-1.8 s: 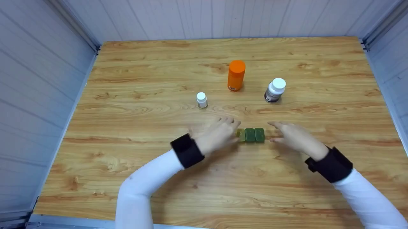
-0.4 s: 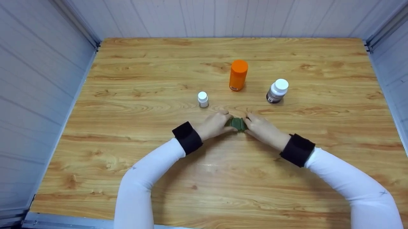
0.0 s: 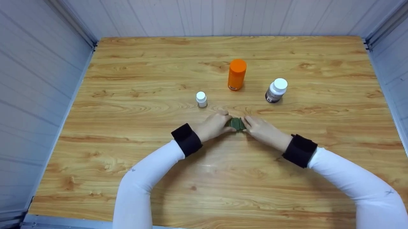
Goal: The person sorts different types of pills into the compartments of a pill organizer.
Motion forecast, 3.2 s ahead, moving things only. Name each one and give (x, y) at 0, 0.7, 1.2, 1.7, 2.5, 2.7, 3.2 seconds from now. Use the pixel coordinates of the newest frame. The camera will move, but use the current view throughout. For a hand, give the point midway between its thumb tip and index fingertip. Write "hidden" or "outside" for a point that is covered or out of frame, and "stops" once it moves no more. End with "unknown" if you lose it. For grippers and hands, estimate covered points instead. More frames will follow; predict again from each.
white pill bottle with dark label: (275, 93) (275, 93) (275, 93) (275, 93) (253, 118) (251, 122) (246, 123)
white bottle cap: (280, 84) (280, 84) (280, 84) (280, 84) (260, 107) (255, 113) (251, 112)
left hand: (231, 125) (232, 125) (233, 115) (232, 115) (249, 118) (247, 121) (245, 122)
right hand: (241, 123) (242, 108) (270, 102) (276, 89) (252, 114) (248, 117) (246, 112)

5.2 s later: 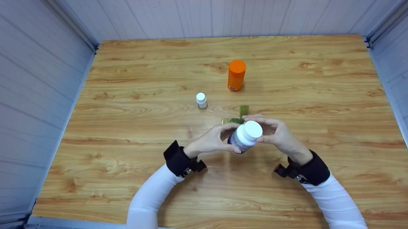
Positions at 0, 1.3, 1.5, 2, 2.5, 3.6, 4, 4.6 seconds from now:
white pill bottle with dark label: (243, 140) (249, 135) (250, 139) (250, 146) (243, 138) (246, 124) (251, 122) (265, 121)
white bottle cap: (252, 130) (254, 122) (255, 124) (264, 120) (285, 104) stops
left hand: (241, 138) (246, 133) (248, 135) (246, 144) (240, 139) (243, 125) (243, 123) (228, 124)
right hand: (249, 129) (250, 120) (252, 122) (263, 117) (281, 103) (247, 121) (250, 120) (261, 120)

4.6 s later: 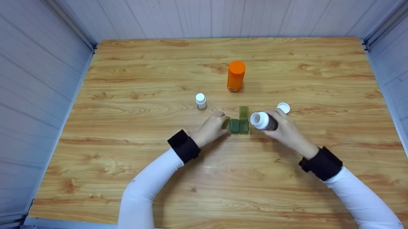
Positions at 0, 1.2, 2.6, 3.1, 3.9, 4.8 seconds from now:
white pill bottle with dark label: (265, 122) (254, 119) (253, 117) (253, 117) (256, 118) (249, 128)
left hand: (227, 124) (226, 127) (227, 128) (227, 128) (227, 128) (245, 128)
right hand: (261, 121) (252, 113) (251, 113) (250, 113) (254, 116) (248, 126)

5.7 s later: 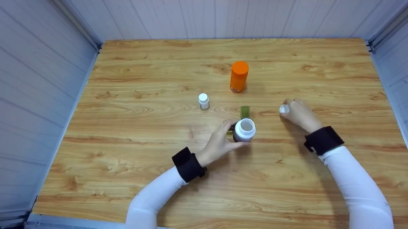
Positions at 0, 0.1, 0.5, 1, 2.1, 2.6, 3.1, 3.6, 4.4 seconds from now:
white pill bottle with dark label: (244, 132) (244, 132) (250, 139) (250, 141) (251, 146) (247, 127) (254, 142) (251, 128) (264, 105)
white bottle cap: (285, 109) (282, 107) (258, 117) (254, 126) (255, 131) (251, 117) (257, 129) (254, 119) (270, 96)
left hand: (242, 132) (242, 132) (248, 136) (247, 138) (248, 140) (246, 127) (250, 136) (248, 127) (238, 122)
right hand: (280, 109) (276, 107) (257, 113) (254, 123) (253, 124) (248, 117) (253, 123) (248, 118) (263, 98)

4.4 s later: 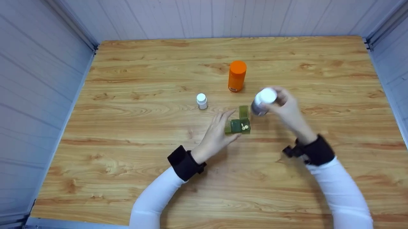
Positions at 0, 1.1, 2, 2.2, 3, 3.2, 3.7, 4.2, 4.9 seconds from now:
white pill bottle with dark label: (262, 104) (281, 88) stops
white bottle cap: (268, 95) (287, 80) stops
left hand: (236, 122) (230, 125) (230, 126) (230, 125) (227, 124) stops
right hand: (261, 97) (279, 81) (244, 117) (244, 129) (242, 133) (236, 127) (233, 124) (232, 120) (231, 107)

